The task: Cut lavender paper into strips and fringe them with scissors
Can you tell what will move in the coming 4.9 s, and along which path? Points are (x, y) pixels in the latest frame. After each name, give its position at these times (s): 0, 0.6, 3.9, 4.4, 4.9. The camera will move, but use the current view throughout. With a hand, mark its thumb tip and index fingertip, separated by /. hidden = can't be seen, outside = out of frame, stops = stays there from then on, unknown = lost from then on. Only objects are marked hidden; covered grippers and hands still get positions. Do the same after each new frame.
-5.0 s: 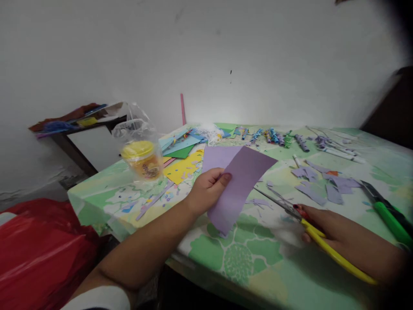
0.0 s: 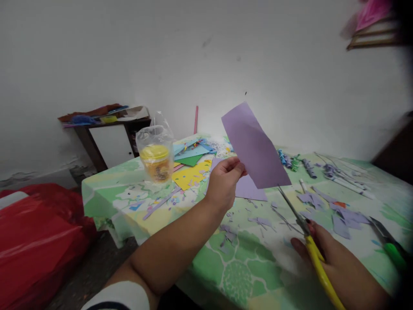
long lavender paper strip: (256, 148) (262, 158) (262, 184) (277, 122) (300, 112)
yellow-handled scissors: hidden (297, 245) (354, 243) hidden hidden
left hand: (245, 163)/(243, 159) (248, 168)/(243, 164) (250, 180)/(252, 178) (269, 120)/(269, 113) (302, 107)/(297, 107)

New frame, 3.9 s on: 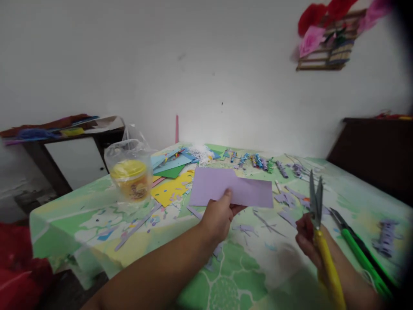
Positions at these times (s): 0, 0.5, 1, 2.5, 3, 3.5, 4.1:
long lavender paper strip: (241, 191) (245, 135) (261, 128) (273, 131) (285, 138) (289, 144) (293, 151)
yellow-handled scissors: (319, 236) hidden hidden hidden (265, 214) stops
left hand: (230, 189)/(232, 186) (238, 134)/(238, 127) (261, 124)/(258, 123) (258, 127)/(257, 112) (276, 138)/(280, 129) unknown

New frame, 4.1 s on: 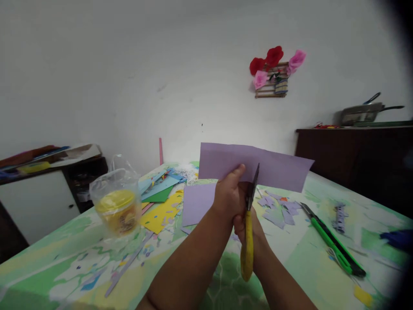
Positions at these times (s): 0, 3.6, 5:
long lavender paper strip: (254, 165) (246, 157) (249, 157)
left hand: (245, 162)/(244, 164) (246, 161)/(246, 160) (246, 167)/(250, 175)

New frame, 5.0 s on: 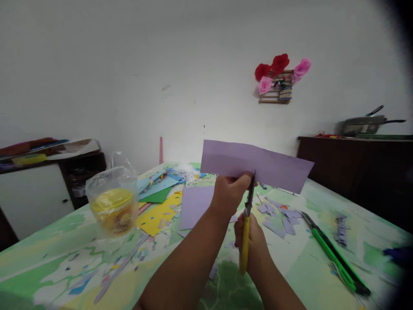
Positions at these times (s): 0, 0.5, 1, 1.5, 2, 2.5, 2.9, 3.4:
long lavender paper strip: (254, 164) (265, 169) (261, 169) (256, 167) (261, 169) (272, 176) (272, 175) (223, 157)
yellow-handled scissors: (247, 218) (251, 221) (251, 220) (253, 218) (257, 219) (259, 218) (260, 218) (244, 222)
left hand: (250, 173)/(254, 182) (260, 179)/(263, 186) (259, 180)/(263, 188) (258, 180)/(263, 186) (260, 181)/(263, 188) (264, 187)/(266, 194) (264, 186)/(266, 192) (228, 166)/(230, 168)
right hand: (231, 217)/(234, 220) (234, 217)/(237, 222) (233, 217)/(232, 220) (236, 215)/(235, 216) (241, 211)/(243, 223) (244, 212)/(242, 222) (245, 212)/(248, 223) (232, 222)/(238, 229)

